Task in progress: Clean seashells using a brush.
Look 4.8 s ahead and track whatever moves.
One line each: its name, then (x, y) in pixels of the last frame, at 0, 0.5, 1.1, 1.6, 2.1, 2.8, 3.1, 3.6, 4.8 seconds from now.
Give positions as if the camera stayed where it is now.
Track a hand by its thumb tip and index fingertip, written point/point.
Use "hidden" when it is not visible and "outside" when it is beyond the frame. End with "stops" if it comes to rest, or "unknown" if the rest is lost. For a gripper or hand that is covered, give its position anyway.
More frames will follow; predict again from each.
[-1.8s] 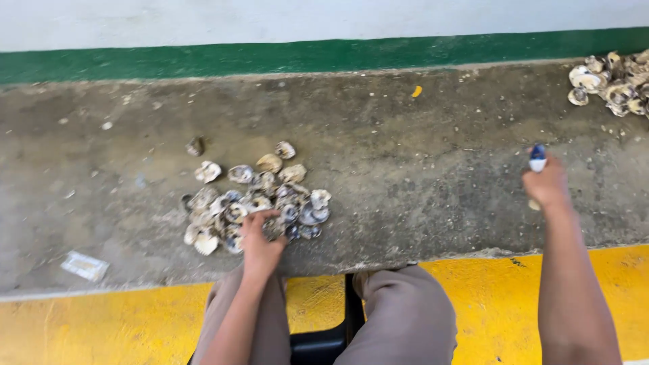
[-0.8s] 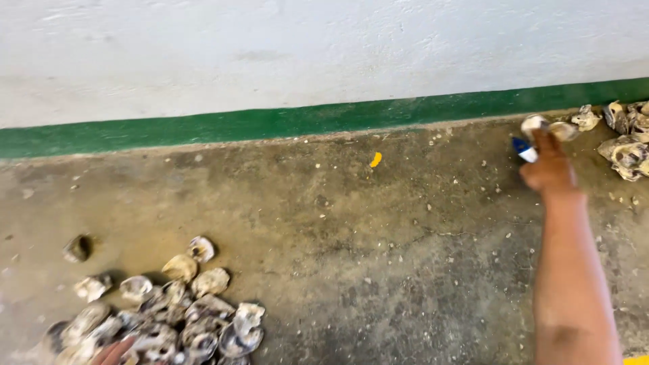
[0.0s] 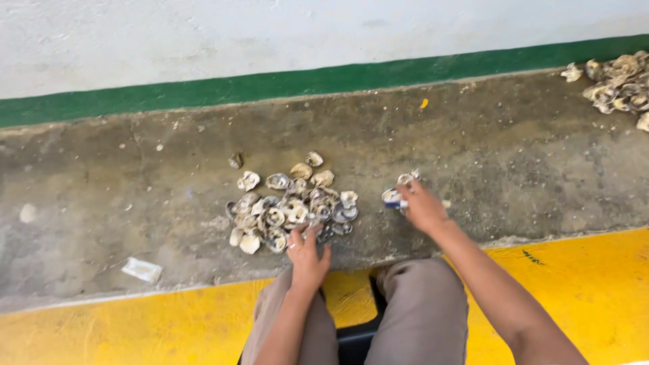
white and blue paintbrush: (408, 205) (395, 188) (410, 196) (379, 203) (380, 207) (367, 209) (368, 214) (363, 217) (362, 229)
white seashell with dark spot: (391, 196) (378, 185) (345, 184) (343, 187) (341, 186) (336, 176) (336, 174) (340, 178) (329, 182)
round pinkish-white seashell: (407, 180) (399, 173) (389, 162) stops
left hand: (328, 247)/(321, 225) (331, 202)/(338, 196) (341, 196)/(344, 172) (349, 199)/(343, 174) (349, 200)/(342, 174) (329, 180)/(333, 168) (332, 182)/(331, 168) (330, 181)/(332, 169) (326, 181)/(329, 175)
right hand: (409, 212)/(396, 188) (396, 191)/(385, 178) (410, 182)/(396, 181) (368, 194)/(368, 188) (371, 199)/(370, 192) (358, 203)/(358, 195) (360, 206)/(360, 197) (353, 209)/(353, 199) (349, 221)/(349, 212)

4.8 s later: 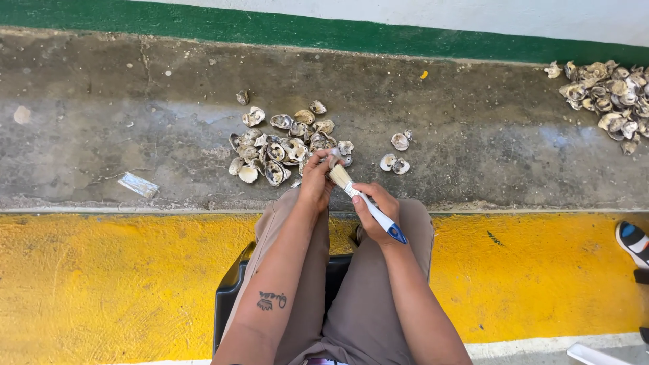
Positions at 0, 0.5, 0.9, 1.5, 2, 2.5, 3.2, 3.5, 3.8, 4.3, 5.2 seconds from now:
white and blue paintbrush: (367, 204) (374, 191) (373, 190) (380, 190) (377, 190) (375, 195) (377, 196) (388, 189) (389, 189) (400, 176) (373, 167)
white seashell with dark spot: (334, 157) (339, 165) (340, 166) (341, 170) (335, 164) (331, 168) (332, 174) (334, 175) (336, 180) (338, 179) (324, 165)
left hand: (331, 156)/(334, 151) (326, 149)/(346, 164) (331, 151)/(351, 165) (336, 155)/(352, 167) (325, 151)/(339, 162) (326, 152)/(335, 158) (330, 153)/(335, 161) (331, 152)/(335, 164) (334, 155)/(337, 167) (336, 158)/(337, 169) (324, 173)/(319, 156)
right hand: (355, 195)/(355, 186) (363, 183)/(366, 173) (362, 183)/(363, 175) (375, 178)/(371, 172) (376, 182)/(365, 180) (372, 186)/(361, 185) (375, 187)/(364, 187) (389, 178)/(375, 177) (387, 176)/(375, 177) (401, 164)/(396, 158) (367, 156)/(351, 159)

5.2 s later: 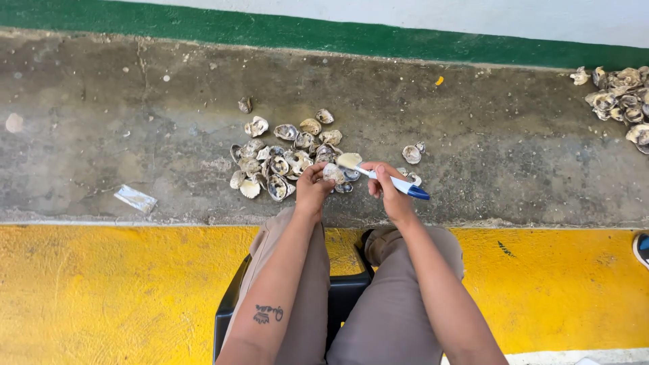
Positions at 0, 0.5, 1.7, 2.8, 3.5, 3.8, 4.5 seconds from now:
white and blue paintbrush: (383, 178) (368, 190) (409, 188) (405, 185) (412, 186) (413, 181) (408, 187)
white seashell with dark spot: (333, 173) (325, 180) (357, 166) (360, 164) (359, 161) stops
left hand: (333, 181)/(327, 164) (336, 186)/(329, 167) (356, 170)/(351, 163) (356, 174)/(352, 170) (354, 173)/(350, 170) (354, 173)/(348, 168) (356, 177)/(348, 155)
right hand: (377, 167)/(360, 169) (370, 175)/(353, 181) (398, 182)/(398, 175) (395, 178)/(392, 173) (410, 176)/(400, 171) (408, 170)/(399, 166) (399, 178)/(392, 174)

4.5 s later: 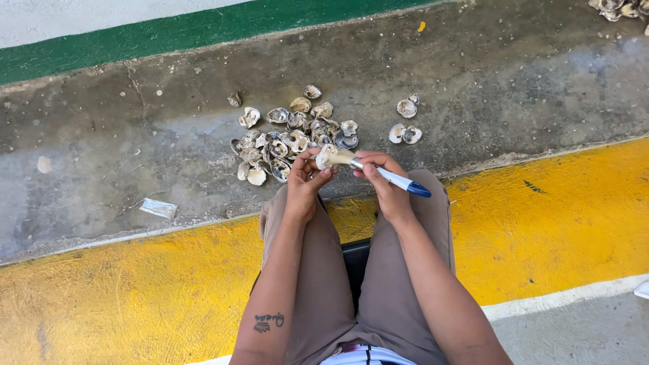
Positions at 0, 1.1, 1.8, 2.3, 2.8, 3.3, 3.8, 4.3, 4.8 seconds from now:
white and blue paintbrush: (379, 172) (375, 179) (376, 183) (365, 183) (359, 184) (421, 131) (417, 140) (420, 122) (348, 142)
white seashell with dark spot: (327, 157) (324, 157) (333, 160) (330, 161) (330, 159) (311, 152) hidden hidden hidden
brown-backed seashell: (412, 135) (412, 135) (412, 135) (412, 135) (412, 135) (412, 135) (413, 138) (413, 138) (334, 169)
left hand: (329, 170)/(318, 149) (328, 171)/(316, 151) (329, 167)/(331, 150) (314, 158)/(330, 164) (317, 159)/(329, 161) (304, 158)/(313, 151) (324, 161)/(331, 152) (328, 161)/(335, 153) (321, 164)/(337, 155)
right hand: (368, 165)/(361, 162) (360, 172)/(358, 169) (362, 176)/(357, 171) (351, 178)/(349, 176) (347, 179)/(346, 175) (418, 134)/(420, 125) (413, 149)/(419, 131) (410, 143)/(419, 138) (342, 161)/(347, 157)

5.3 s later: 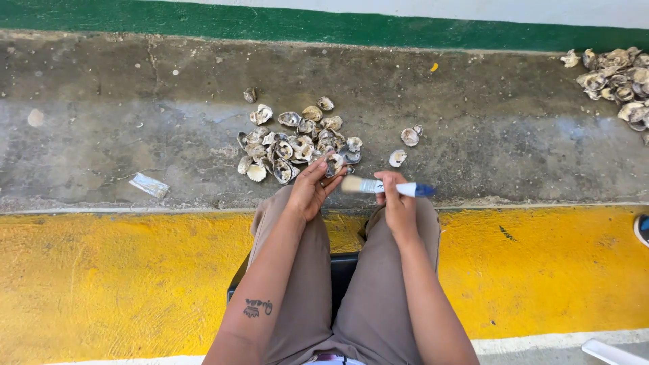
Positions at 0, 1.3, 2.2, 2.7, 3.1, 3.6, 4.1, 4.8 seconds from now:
white and blue paintbrush: (388, 188) (364, 192) (358, 191) (359, 195) (363, 192) (369, 190) (367, 193) (370, 202)
right hand: (387, 178)/(375, 179) (354, 191)/(355, 179) (350, 193)/(351, 173) (350, 195)/(350, 178) (352, 192)/(355, 175) (358, 191)/(359, 176) (356, 194)/(356, 181) (359, 196)/(358, 191)

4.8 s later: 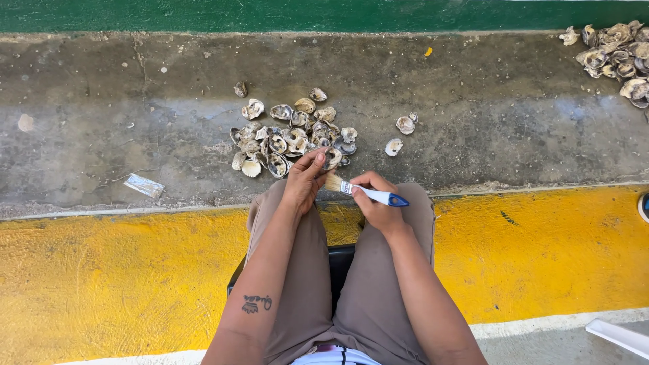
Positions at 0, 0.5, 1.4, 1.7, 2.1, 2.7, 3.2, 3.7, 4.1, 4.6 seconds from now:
white and blue paintbrush: (365, 192) (366, 193) (356, 189) (366, 185) (367, 186) (369, 181) (380, 178) (363, 184) stops
brown-backed seashell: (331, 158) (330, 158) (325, 156) (324, 157) (324, 157) (324, 158) (312, 156) (316, 164) (318, 170) (320, 171)
left hand: (320, 156)/(327, 149) (322, 156)/(327, 149) (322, 158)/(323, 148) (321, 158)/(322, 149) (319, 157)/(321, 147) (317, 155)/(321, 148) (305, 153)/(310, 145) (298, 148)/(322, 150) (311, 156)/(327, 159) (312, 156)/(329, 162)
right hand: (354, 186)/(353, 181) (354, 187)/(355, 182) (347, 187)/(347, 176) (356, 182)/(358, 172) (356, 182)/(358, 172) (358, 179)/(359, 169) (371, 173)/(369, 170) (355, 183)/(354, 175) (348, 183)/(349, 170) (348, 183)/(349, 173)

